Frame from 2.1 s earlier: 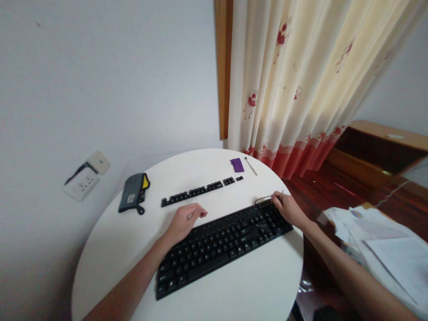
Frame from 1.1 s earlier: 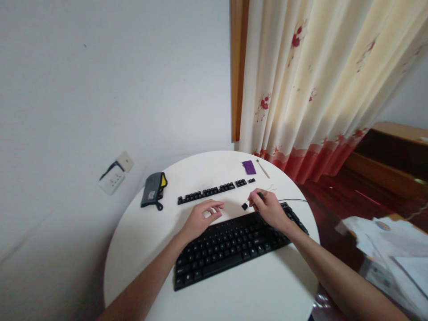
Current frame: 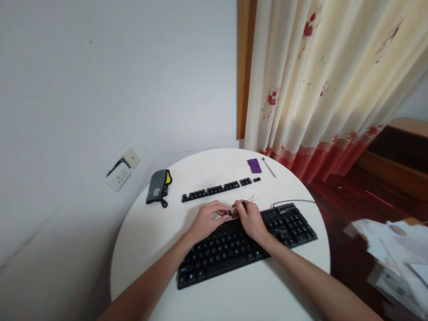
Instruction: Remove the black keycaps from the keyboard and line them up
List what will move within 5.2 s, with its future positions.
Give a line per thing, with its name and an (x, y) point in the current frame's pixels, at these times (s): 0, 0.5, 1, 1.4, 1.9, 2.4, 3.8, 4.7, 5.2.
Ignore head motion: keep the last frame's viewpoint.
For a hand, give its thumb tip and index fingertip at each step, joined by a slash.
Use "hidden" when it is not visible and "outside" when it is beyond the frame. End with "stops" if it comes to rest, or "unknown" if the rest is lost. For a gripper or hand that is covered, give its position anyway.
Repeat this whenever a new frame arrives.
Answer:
wire keycap puller: (244, 205) (239, 212) (270, 177) (269, 174) (267, 174) (267, 174) (306, 201) (315, 201) (293, 193)
black keycap: (230, 212) (227, 212) (265, 181) (264, 178) stops
black keycap: hidden hidden hidden hidden hidden hidden hidden (304, 207) (274, 198)
left hand: (229, 215)/(231, 213) (228, 216)/(226, 211) (215, 200)/(220, 208) (215, 201)/(220, 209) (215, 201)/(220, 210) (216, 202)/(220, 210) (218, 202)/(223, 210) (217, 202)/(221, 210) (226, 210)/(227, 209)
right hand: (236, 200)/(231, 208) (228, 217)/(225, 213) (267, 184)/(266, 181) (266, 181)/(266, 178) (264, 180)/(264, 178) (264, 180)/(263, 178) (298, 197)/(298, 207) (303, 197)/(301, 205) (287, 186)/(280, 193)

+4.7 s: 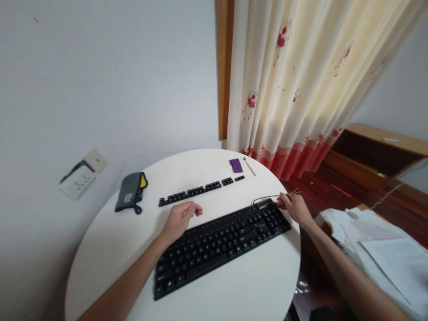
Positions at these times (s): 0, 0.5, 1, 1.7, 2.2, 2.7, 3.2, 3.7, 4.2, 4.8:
wire keycap puller: (289, 196) (269, 191) (221, 204) (216, 211) (229, 200) (251, 173) stops
black keycap: (280, 202) (253, 196) (207, 211) (205, 208) (220, 200) (247, 177) stops
left hand: (197, 205)/(201, 212) (206, 211)/(207, 211) (207, 215)/(208, 211) (204, 211)/(205, 207) (200, 208)/(203, 210) stops
right hand: (279, 193)/(277, 201) (263, 184)/(258, 191) (212, 198)/(210, 209) (215, 211)/(204, 209) (222, 201)/(221, 199) (249, 178)/(249, 177) stops

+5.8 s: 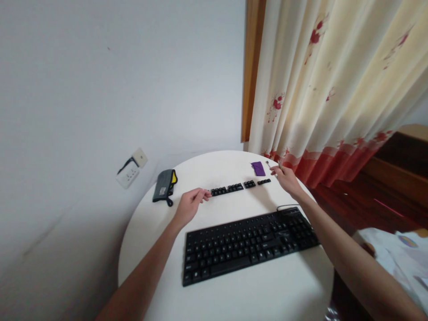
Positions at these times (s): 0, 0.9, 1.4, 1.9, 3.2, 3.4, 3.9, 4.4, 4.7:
wire keycap puller: (281, 170) (231, 219) (212, 241) (211, 244) (211, 244) (217, 232) (226, 220) (225, 225) (225, 227)
black keycap: hidden hidden (196, 252) (196, 252) (195, 252) (200, 236) (212, 220) (213, 226) (210, 230)
left hand: (206, 191)/(211, 195) (194, 258)/(198, 250) (202, 263)/(204, 252) (202, 269)/(202, 256) (202, 257)/(205, 246) (204, 240)/(208, 232) (214, 222)/(215, 217) (215, 228)/(216, 223) (217, 232)/(215, 228)
right hand: (276, 168)/(270, 170) (227, 207)/(223, 216) (209, 236)/(209, 242) (204, 245)/(203, 254) (207, 238)/(208, 246) (211, 228)/(207, 231) (219, 217)/(214, 217) (217, 223)/(212, 222) (215, 227)/(209, 226)

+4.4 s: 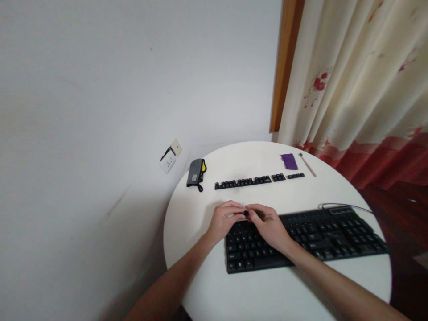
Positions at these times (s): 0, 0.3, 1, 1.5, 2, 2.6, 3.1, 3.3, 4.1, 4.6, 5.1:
wire keycap puller: (257, 214) (257, 216) (262, 210) (260, 214) (259, 216) (259, 215) (257, 216) (252, 223) (239, 236) (253, 225) (261, 213)
black keycap: (245, 213) (243, 217) (223, 195) (217, 196) (217, 192) stops
black keycap: hidden hidden hidden hidden hidden hidden hidden hidden hidden (237, 234) (246, 212)
left hand: (246, 216)/(247, 212) (248, 220)/(246, 216) (225, 198)/(227, 194) (217, 199)/(213, 193) (216, 194)/(214, 193) (218, 193)/(215, 192) (217, 193)/(214, 193) (219, 194)/(220, 196) (242, 222)/(244, 223) (244, 222)/(246, 222) (248, 216)/(248, 210)
right hand: (249, 211)/(243, 209) (247, 214)/(240, 213) (253, 207)/(250, 207) (250, 211)/(247, 214) (250, 213)/(246, 216) (250, 213)/(247, 216) (247, 216)/(243, 215) (243, 224)/(240, 224) (236, 235)/(237, 242) (240, 225)/(247, 231) (252, 207)/(248, 208)

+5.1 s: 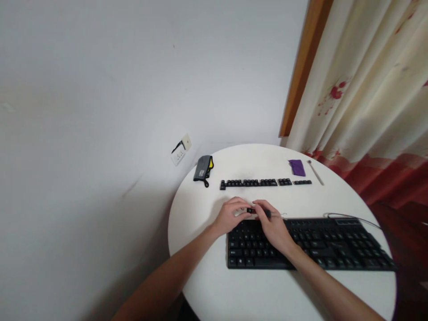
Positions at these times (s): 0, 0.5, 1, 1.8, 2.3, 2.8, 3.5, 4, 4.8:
wire keycap puller: (265, 213) (265, 213) (266, 211) (264, 213) (263, 214) (262, 215) (262, 216) (260, 214) (248, 232)
black keycap: (250, 210) (254, 212) (235, 187) (228, 191) stops
left hand: (252, 215)/(253, 209) (253, 214)/(257, 210) (236, 190)/(238, 187) (229, 193)/(230, 184) (227, 190)/(226, 179) (227, 190)/(225, 178) (225, 190)/(224, 178) (224, 187)/(226, 180) (246, 223)/(250, 222)
right hand: (257, 207)/(252, 207) (257, 207)/(252, 208) (258, 205)/(253, 209) (256, 209)/(251, 212) (254, 210)/(250, 213) (254, 211)/(249, 215) (253, 211)/(249, 216) (262, 204)/(251, 212) (239, 227)/(243, 240)

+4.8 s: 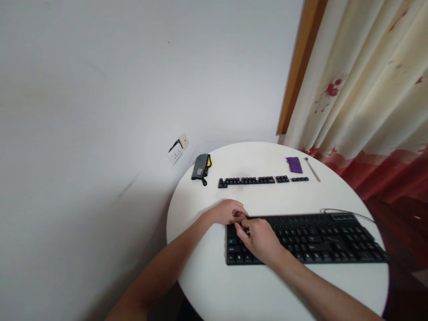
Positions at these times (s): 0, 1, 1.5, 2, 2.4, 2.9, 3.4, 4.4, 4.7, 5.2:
wire keycap puller: (247, 229) (260, 217) (276, 201) (274, 203) (272, 204) (272, 204) (271, 205) (266, 206) (261, 217) (254, 227)
black keycap: hidden (246, 223) (261, 195) (260, 200) (233, 188) (231, 189) (229, 186) stops
left hand: (244, 221)/(248, 220) (245, 217)/(245, 219) (262, 199)/(263, 196) (262, 205)/(263, 200) (234, 192)/(235, 189) (232, 192)/(232, 181) (230, 189)/(228, 173) (235, 187)/(237, 176) (250, 214)/(256, 213) (250, 220)/(256, 218)
right hand: (237, 225)/(242, 237) (249, 209)/(251, 222) (270, 191)/(263, 195) (265, 195)/(260, 200) (265, 195)/(259, 202) (264, 195)/(258, 203) (263, 196)/(258, 204) (264, 196)/(255, 205) (252, 209)/(254, 227) (243, 224)/(250, 239)

